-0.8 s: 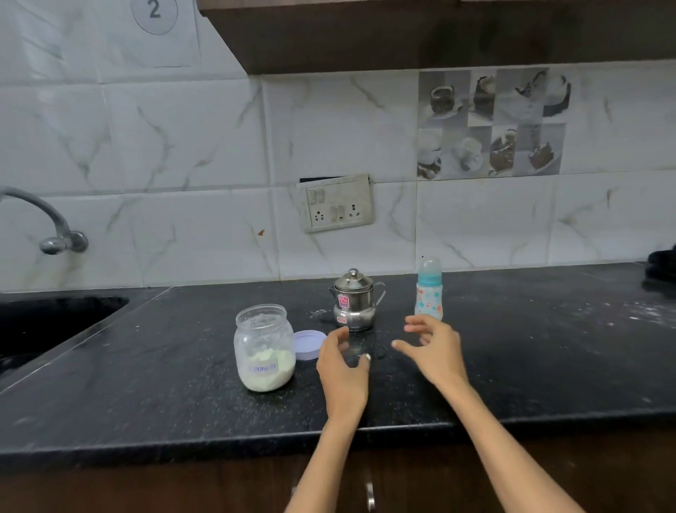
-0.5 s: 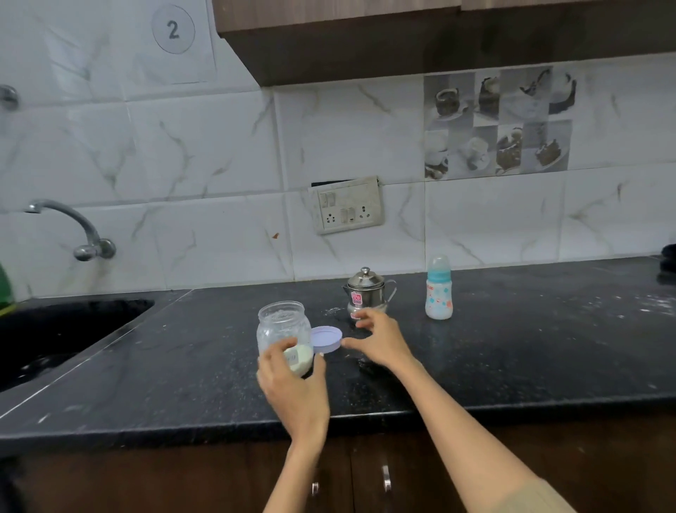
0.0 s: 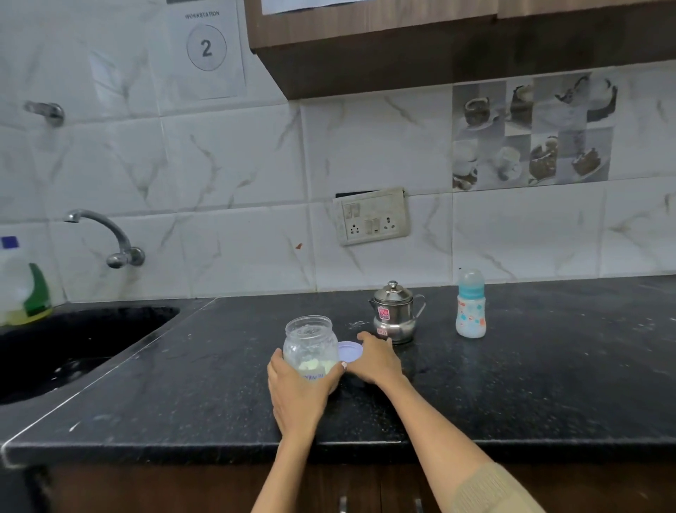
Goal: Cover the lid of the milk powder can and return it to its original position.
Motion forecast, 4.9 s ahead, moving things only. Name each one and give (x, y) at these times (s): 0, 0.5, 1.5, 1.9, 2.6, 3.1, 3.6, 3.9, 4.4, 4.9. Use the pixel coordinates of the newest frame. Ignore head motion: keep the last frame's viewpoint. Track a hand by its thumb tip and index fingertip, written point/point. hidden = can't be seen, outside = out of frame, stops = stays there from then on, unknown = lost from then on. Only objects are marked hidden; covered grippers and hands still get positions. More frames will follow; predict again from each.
lavender jar lid: (350, 351) (339, 316) (301, 329) (306, 326) (306, 327) (306, 327) (306, 328) (305, 331) (300, 328) (307, 327)
left hand: (347, 362)/(289, 346) (340, 364)/(292, 344) (338, 365)/(288, 344) (337, 366)/(290, 344) (339, 366)/(290, 344) (338, 367)/(291, 343) (339, 370)/(292, 346) (339, 369)/(291, 346) (337, 370)/(289, 348) (292, 363)/(282, 355)
right hand: (335, 363)/(360, 334) (340, 344)/(337, 296) (309, 348)/(272, 317) (291, 341)/(281, 318) (282, 342)/(309, 323) (281, 335)/(318, 317) (299, 343)/(309, 313) (268, 324)/(321, 309) (281, 334)/(320, 315) (324, 379)/(343, 348)

